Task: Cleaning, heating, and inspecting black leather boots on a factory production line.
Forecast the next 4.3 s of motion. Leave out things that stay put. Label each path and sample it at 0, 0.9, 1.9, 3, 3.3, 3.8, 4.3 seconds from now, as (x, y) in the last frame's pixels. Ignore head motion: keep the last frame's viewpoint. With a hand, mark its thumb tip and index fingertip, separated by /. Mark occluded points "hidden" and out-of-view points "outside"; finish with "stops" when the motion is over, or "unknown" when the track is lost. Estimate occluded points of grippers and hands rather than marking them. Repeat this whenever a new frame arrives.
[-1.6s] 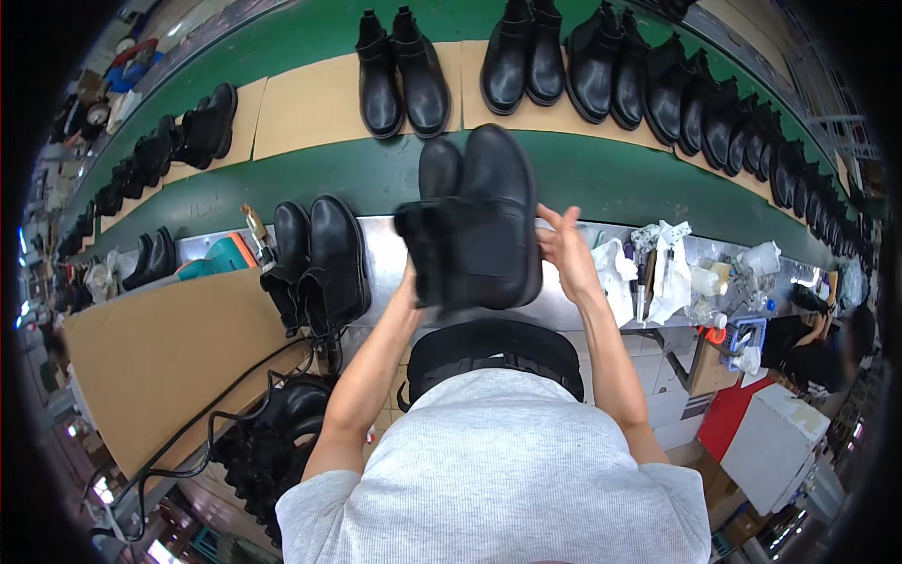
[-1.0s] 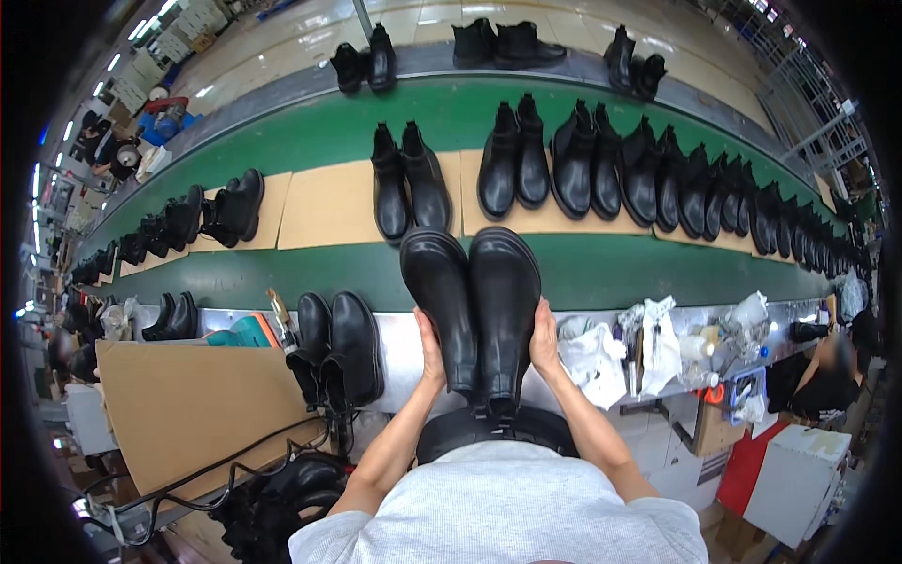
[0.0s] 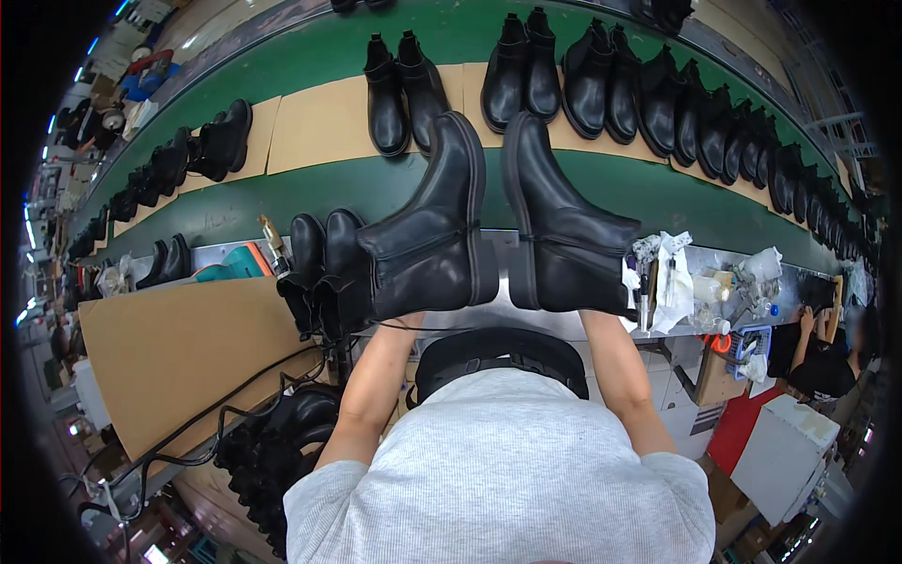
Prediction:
black leather ankle boot: (430, 233) (464, 233) (447, 204) (412, 265) (428, 253) (431, 245) (392, 221)
black leather ankle boot: (561, 233) (548, 213) (503, 192) (567, 253) (591, 248) (479, 253) (439, 243)
left hand: (447, 236)/(459, 217) (443, 215)/(425, 179) (415, 210)/(448, 206) (404, 199)/(421, 179) (417, 170)/(439, 155) (441, 239)/(414, 225) (390, 258)/(380, 256)
right hand: (570, 190)/(525, 196) (567, 196)/(581, 204) (536, 192)/(513, 198) (548, 172)/(513, 170) (565, 153)/(525, 151) (495, 242)/(507, 233) (500, 260)/(491, 251)

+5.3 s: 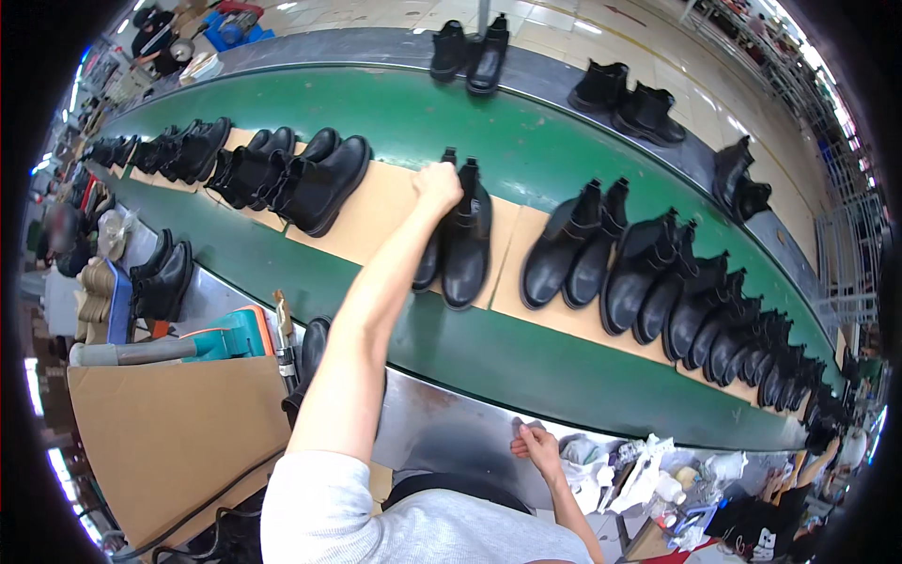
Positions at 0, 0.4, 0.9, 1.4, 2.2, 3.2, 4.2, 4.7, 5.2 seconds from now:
black leather ankle boot: (467, 237) (467, 354) (454, 412) (498, 431) (462, 413) (510, 407) (443, 418) (445, 455) (447, 472)
black leather ankle boot: (430, 247) (523, 358) (495, 421) (539, 427) (553, 449) (563, 404) (502, 439) (545, 454) (561, 477)
left hand: (450, 186)/(444, 184) (465, 412)/(466, 397) (421, 368)/(438, 390) (443, 393)/(466, 399) (461, 411)/(475, 405) (477, 385)/(484, 387) (463, 398)/(427, 354) (456, 409)/(472, 393) (460, 415)/(489, 408)
right hand: (522, 428)/(517, 438) (559, 433)/(562, 401) (520, 415)/(510, 408) (558, 434)/(530, 423) (587, 421)/(543, 417) (590, 402)/(561, 388) (477, 423)/(529, 385) (552, 423)/(543, 409) (600, 439)/(578, 411)

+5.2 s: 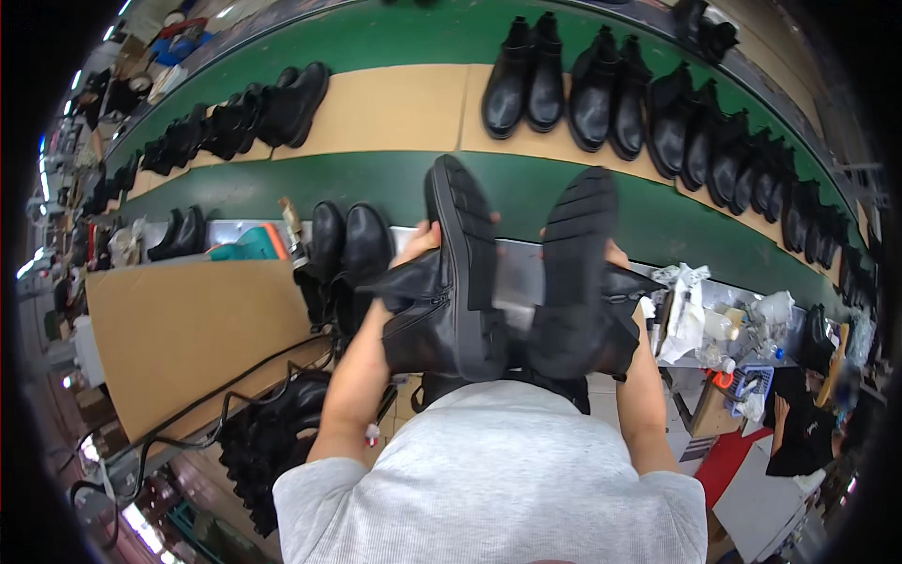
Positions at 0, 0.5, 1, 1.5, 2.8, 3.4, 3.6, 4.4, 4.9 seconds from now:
black leather ankle boot: (448, 279) (453, 248) (404, 160) (327, 75) (325, 92) stops
black leather ankle boot: (581, 279) (500, 270) (444, 190) (370, 87) (361, 87) stops
black leather ankle boot: (545, 75) (545, 75) (545, 75) (528, 77) (533, 261) (463, 246) (461, 263) (485, 233) (482, 197)
black leather ankle boot: (507, 80) (507, 80) (507, 80) (490, 88) (550, 208) (520, 250) (571, 260) (565, 243) (535, 201)
left hand: (449, 219)/(481, 217) (488, 312)/(447, 267) (387, 202)/(397, 189) (350, 103)/(335, 84) (460, 225)/(480, 230) (462, 226)/(502, 233) (455, 225)/(494, 233) (465, 218)/(471, 226) (454, 204)/(470, 216)
right hand: (608, 224)/(576, 207) (510, 270)/(516, 273) (492, 224)/(505, 193) (506, 81)/(516, 72) (572, 252)/(544, 264) (556, 243)/(558, 239) (541, 271)/(562, 257) (591, 221)/(564, 227) (564, 214)/(544, 222)

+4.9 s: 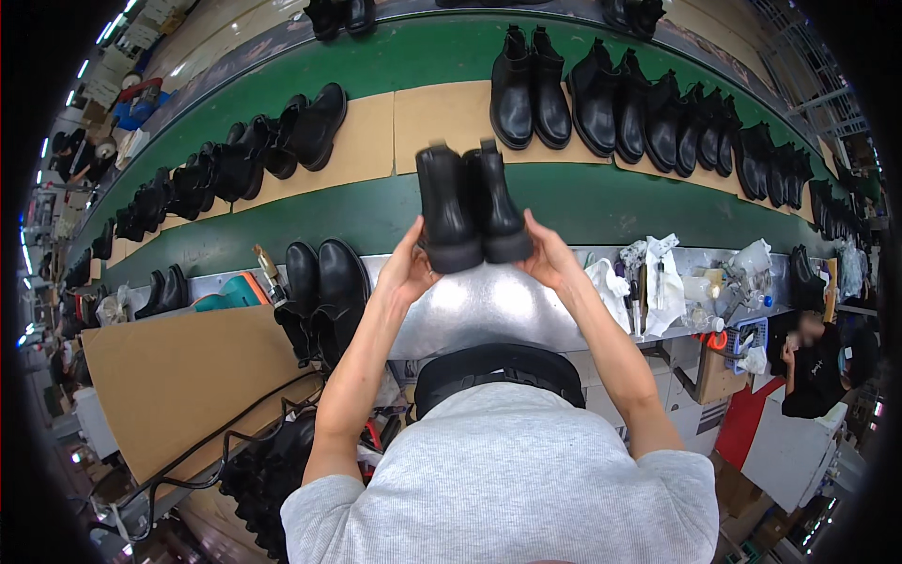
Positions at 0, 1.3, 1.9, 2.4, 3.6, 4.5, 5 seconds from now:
black leather ankle boot: (447, 209) (435, 282) (417, 264) (357, 103) (354, 113) stops
black leather ankle boot: (499, 204) (560, 270) (459, 274) (396, 108) stops
black leather ankle boot: (550, 90) (550, 90) (550, 90) (550, 90) (446, 267) (426, 247) (444, 261)
black leather ankle boot: (512, 90) (512, 90) (512, 90) (512, 90) (492, 267) (488, 253) (558, 255)
left hand: (421, 219)/(439, 229) (426, 225)/(430, 211) (433, 324)/(415, 323) (362, 134)/(354, 134) (431, 256)/(411, 255) (443, 218)/(469, 221) (447, 244)/(456, 233)
right hand: (527, 211)/(510, 223) (551, 218)/(531, 236) (453, 275)/(478, 286) (492, 104)/(515, 60) (508, 248)/(506, 255) (513, 238)/(527, 241) (554, 226)/(542, 229)

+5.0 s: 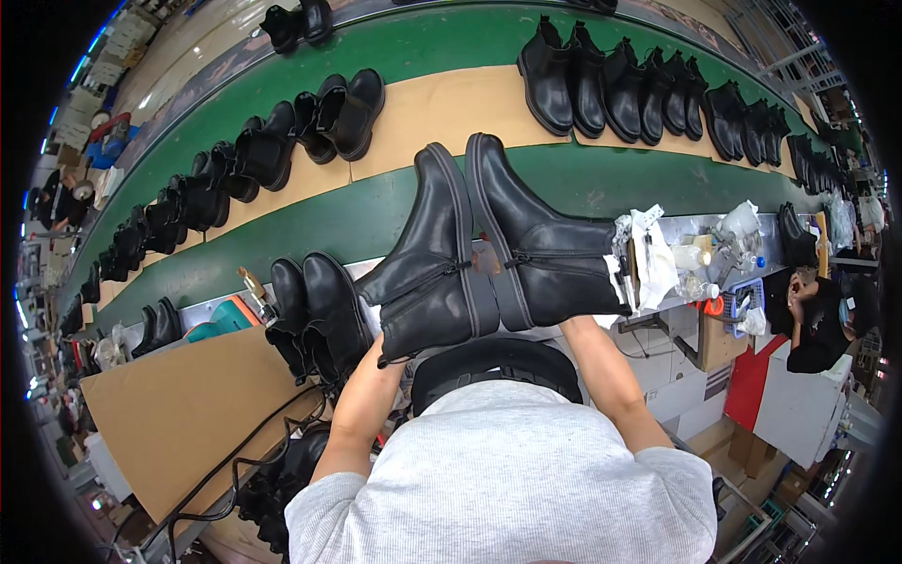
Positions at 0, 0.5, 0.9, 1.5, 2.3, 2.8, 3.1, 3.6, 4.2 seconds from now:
black leather ankle boot: (430, 261) (446, 243) (434, 184) (447, 216) (485, 243) (510, 261) (575, 204) (687, 229) (626, 208)
black leather ankle boot: (543, 243) (524, 229) (487, 178) (500, 242) (519, 293) stops
white cleaning cloth: (615, 282) (615, 282) (615, 282) (615, 282) (614, 287) (652, 395) (680, 358) (651, 341) (696, 311)
left hand: (429, 244)/(438, 232) (438, 255)/(401, 205) (408, 190)/(425, 207) (406, 219)/(434, 223) (482, 299)/(501, 264) (446, 227)/(466, 218) (441, 160)/(472, 163) (604, 185)/(617, 192) (577, 180)/(580, 178)
right hand: (535, 214)/(524, 218) (539, 202)/(555, 193) (517, 170)/(494, 191) (514, 235)/(496, 241) (598, 268)/(603, 258) (666, 380)/(664, 375) (703, 335)/(700, 323) (658, 302)/(676, 289) (698, 287)/(695, 282)

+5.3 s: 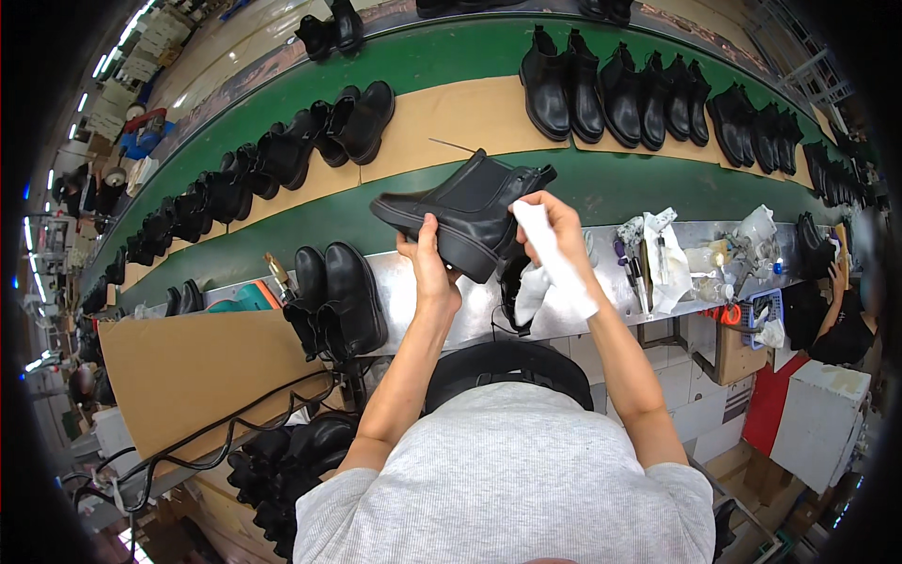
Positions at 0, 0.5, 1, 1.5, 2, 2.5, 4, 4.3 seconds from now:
black leather ankle boot: (462, 213) (468, 207) (467, 206) (457, 210) (477, 211) (487, 191) (520, 187) (516, 187)
white cleaning cloth: (547, 265) (534, 275) (540, 267) (620, 267) stops
white stained rag: (665, 262) (665, 262) (665, 262) (667, 269) (661, 247) (693, 285) (571, 274) (555, 250)
left hand: (424, 217)/(425, 218) (435, 221)/(451, 218) (437, 213)/(416, 215) (415, 217)/(436, 203) (432, 216)/(453, 207) (443, 197)/(461, 190) (482, 194)/(446, 187) (481, 196)/(467, 185)
right hand: (521, 215)/(517, 207) (495, 234)/(518, 202) (497, 237)/(522, 208) (630, 252)/(640, 245) (665, 276)/(665, 267) (707, 275)/(712, 259) (546, 240)/(553, 222) (559, 235)/(565, 215)

